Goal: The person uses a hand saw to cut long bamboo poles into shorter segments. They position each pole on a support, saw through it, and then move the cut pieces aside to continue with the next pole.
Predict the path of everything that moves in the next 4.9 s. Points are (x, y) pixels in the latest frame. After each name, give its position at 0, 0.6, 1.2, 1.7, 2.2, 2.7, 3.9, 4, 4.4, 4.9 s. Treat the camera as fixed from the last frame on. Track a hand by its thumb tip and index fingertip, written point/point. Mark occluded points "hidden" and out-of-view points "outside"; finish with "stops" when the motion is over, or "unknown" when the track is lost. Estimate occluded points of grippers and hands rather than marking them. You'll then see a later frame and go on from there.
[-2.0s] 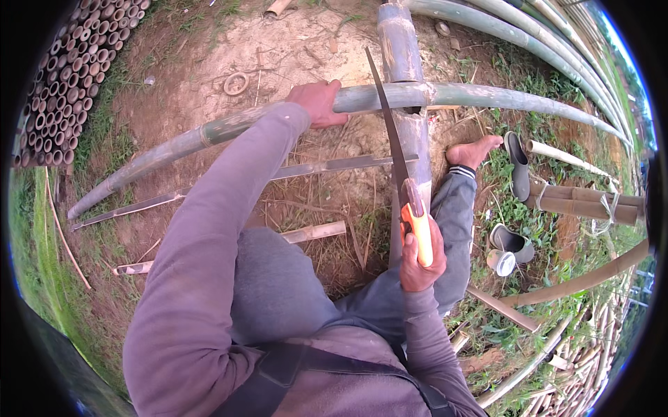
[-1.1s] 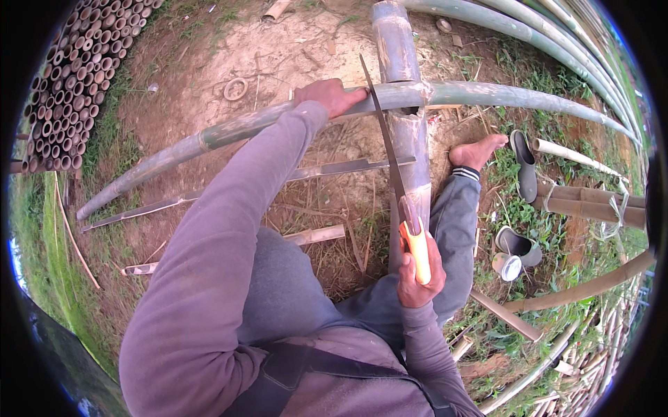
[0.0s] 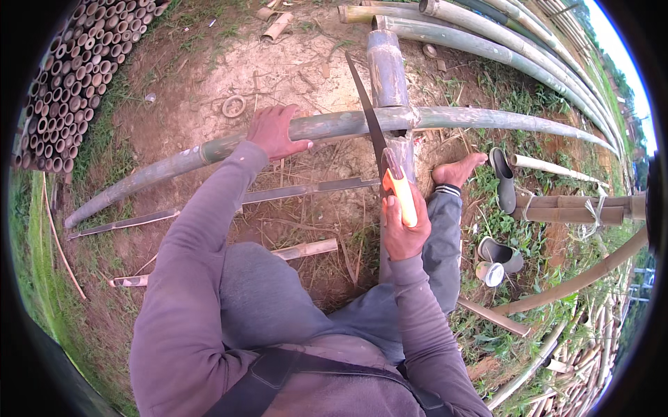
hand saw with orange handle: (380, 146) (408, 156) (400, 164) (392, 163) (389, 165) (393, 180) (393, 181) (390, 165) (379, 130) (396, 197)
left hand: (306, 145)/(293, 108) (271, 158)/(276, 128) (276, 154)/(279, 126) (282, 148)/(277, 125) (284, 153)/(279, 129) (286, 154)/(282, 130) (284, 160)/(282, 136) (284, 160)/(282, 135) (275, 147)/(275, 119) (265, 149)/(268, 126)
right hand: (391, 202)/(406, 184) (420, 225)/(437, 203) (406, 229)/(419, 214) (409, 221)/(424, 206) (412, 224)/(423, 208) (414, 239)/(427, 231) (407, 233)/(416, 228) (405, 217)/(414, 214) (396, 166)/(407, 156) (409, 262)/(426, 240)

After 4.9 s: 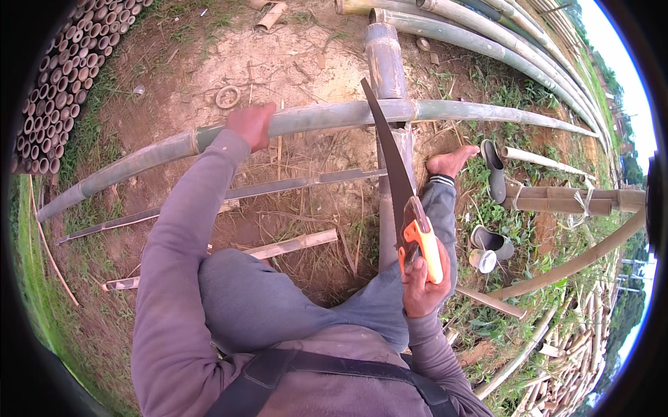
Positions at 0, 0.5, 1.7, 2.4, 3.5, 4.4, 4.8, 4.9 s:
hand saw with orange handle: (402, 188) (390, 148) (397, 180) (376, 102) (409, 204) (377, 100) (394, 175) (377, 114)
long thin bamboo strip: (240, 192) (240, 192) (240, 192) (223, 197) (230, 214) stops
left hand: (263, 140)/(266, 117) (264, 140)/(267, 119) (264, 140)/(267, 117) (287, 200)/(288, 174) (269, 139)/(270, 117) stops
right hand: (417, 250)/(430, 229) (407, 207)/(423, 189) (410, 241)/(425, 221) (391, 123)/(397, 116) (431, 268)/(436, 253) (392, 128)/(400, 127) (412, 227)/(422, 216) (395, 149)/(403, 146)

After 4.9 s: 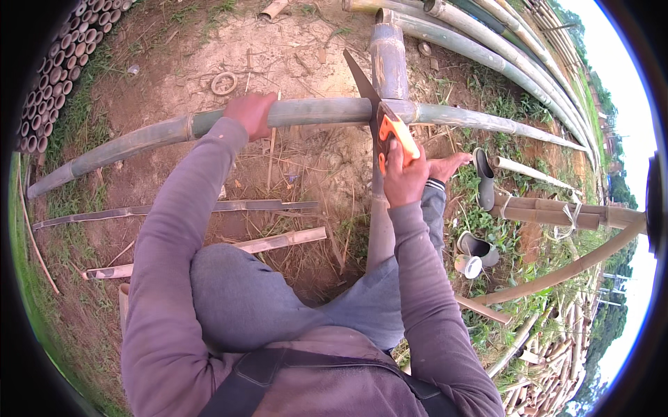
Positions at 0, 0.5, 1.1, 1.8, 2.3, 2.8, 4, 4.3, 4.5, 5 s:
hand saw with orange handle: (379, 113) (389, 173) (384, 164) (374, 108) (378, 128) (385, 191) (345, 197) stops
long green bamboo pole: (350, 109) (349, 111) (347, 111) (346, 110) (350, 111) (444, 113) stops
short green bamboo segment: hidden hidden hidden hidden hidden (205, 134) (153, 227) (149, 299) (154, 344) (147, 369)
left hand: (265, 128)/(267, 107) (267, 131)/(268, 109) (268, 133)/(268, 110) (268, 133)/(270, 110) (268, 133)/(270, 110) (268, 139)/(269, 112) (150, 222)/(161, 213) (140, 296)/(149, 287) (142, 346)/(154, 341) (144, 301)/(128, 306)
right hand: (395, 149)/(402, 147) (400, 226)/(408, 217) (394, 218)/(403, 211) (384, 161)/(390, 158) (390, 186)/(394, 183) (385, 257)/(395, 247) (423, 168)/(403, 159) (310, 118)/(300, 120) (187, 188)/(195, 177) (312, 215)/(308, 196)

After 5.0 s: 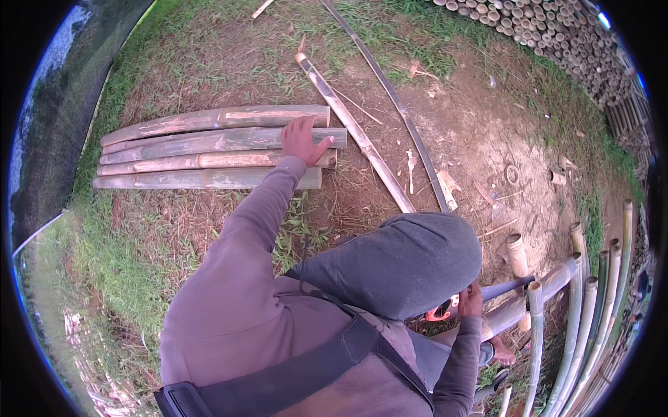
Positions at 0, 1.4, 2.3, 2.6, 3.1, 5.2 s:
short green bamboo segment: (232, 141) hidden hidden hidden hidden (453, 336)
left hand: (325, 139)/(307, 118) (484, 193)/(496, 185) (397, 229)/(401, 221) (397, 237)/(401, 231) (399, 240)/(403, 234) (578, 242)/(605, 245)
right hand: (458, 283)/(465, 274) (388, 387)/(387, 389) (510, 366)/(504, 364) (508, 368)/(504, 364) (367, 379)/(345, 369) (470, 405)/(468, 404)

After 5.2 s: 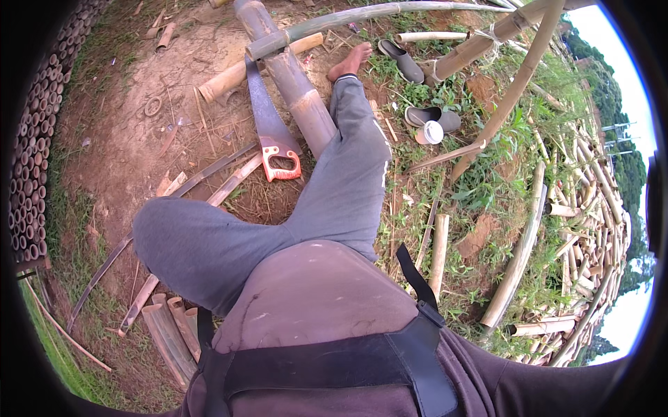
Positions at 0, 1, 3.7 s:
left hand: (56, 284)/(37, 258) (112, 226)/(107, 199) unknown
right hand: (401, 106)/(407, 100) (339, 44)/(365, 43) (427, 89)/(423, 64)

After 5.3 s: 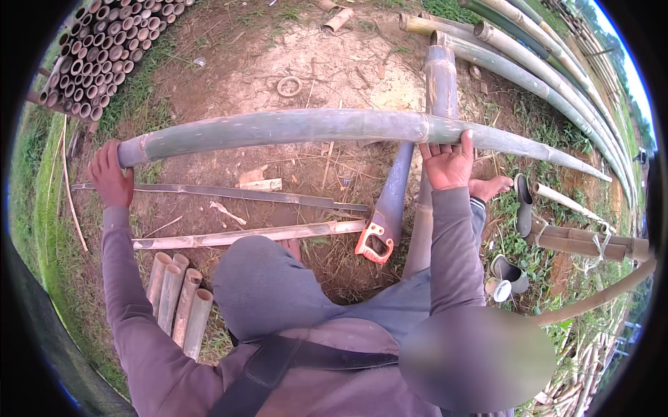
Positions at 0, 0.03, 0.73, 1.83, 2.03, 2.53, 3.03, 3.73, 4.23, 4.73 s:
hand saw with orange handle: (390, 206) (390, 206) (390, 206) (390, 206) (390, 206) (390, 206) (390, 206) (390, 206) (388, 199) (421, 246)
long green bamboo pole: (365, 124) (361, 117) (299, 123) (221, 134) (221, 134) (221, 134) (221, 134) (369, 120) (386, 121) (400, 122)
long thin bamboo strip: (214, 192) (214, 192) (214, 192) (180, 204) (182, 187) (193, 166) (224, 153) (280, 120) stops
left hand: (130, 166)/(116, 142) (120, 166)/(102, 146) (129, 147)/(141, 138) (191, 195)/(192, 195) (196, 177)/(201, 175) (214, 155)/(221, 153) (227, 151)/(235, 148) (323, 140)/(327, 113) (314, 131)/(320, 112) (312, 133)/(316, 111)
right hand: (463, 133)/(443, 129) (456, 124)/(436, 120) (396, 141)/(392, 107) (329, 232)/(326, 206) (358, 202)/(355, 179) (382, 178)/(380, 156) (401, 164)/(399, 142) (384, 128)/(387, 114) (354, 262)/(366, 245) (401, 298)/(410, 290)

